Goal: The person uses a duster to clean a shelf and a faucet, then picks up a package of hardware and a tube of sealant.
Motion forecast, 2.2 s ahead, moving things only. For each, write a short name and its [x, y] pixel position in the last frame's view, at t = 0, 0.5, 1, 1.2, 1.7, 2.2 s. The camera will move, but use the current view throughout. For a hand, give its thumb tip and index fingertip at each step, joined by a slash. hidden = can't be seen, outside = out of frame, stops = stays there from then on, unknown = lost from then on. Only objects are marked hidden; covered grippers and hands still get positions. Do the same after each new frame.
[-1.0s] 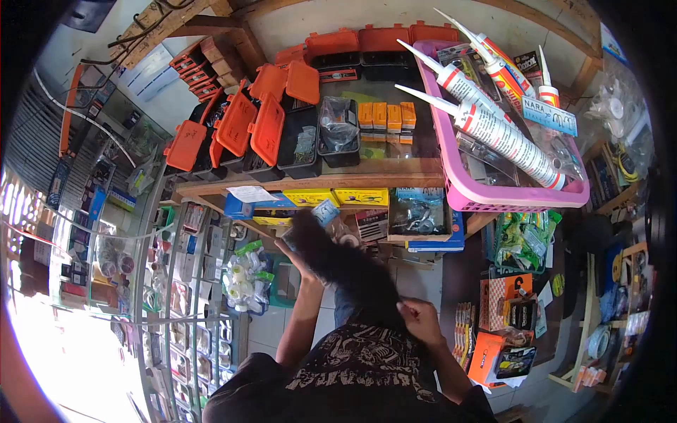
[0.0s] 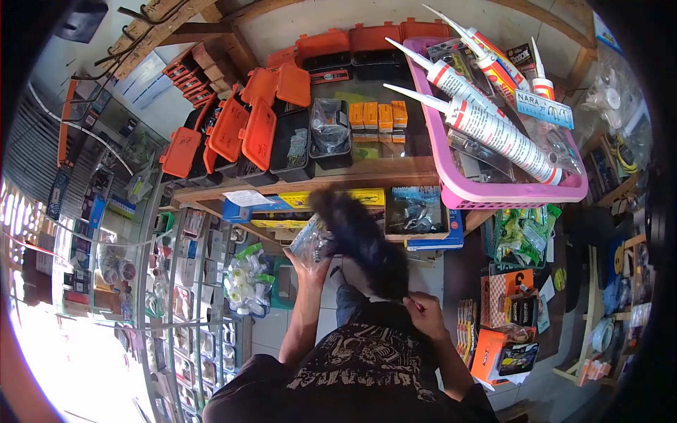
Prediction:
black feather duster: [362, 243] [350, 256] [342, 278] [366, 244] [377, 274] [556, 272]
faucet in clear plastic package with blue label: [310, 243] [309, 244] [355, 242] [342, 260] [343, 280] [366, 263]
left hand: [317, 239]/[314, 226] [329, 250]/[304, 226] [318, 253]/[338, 240] [327, 244]/[357, 234] [313, 247]/[348, 236] [327, 245]/[370, 238]
right hand: [408, 301]/[408, 298] [407, 301]/[407, 298] [404, 305]/[407, 303] [404, 300]/[407, 299] [429, 308]/[434, 312] [499, 307]/[489, 305]

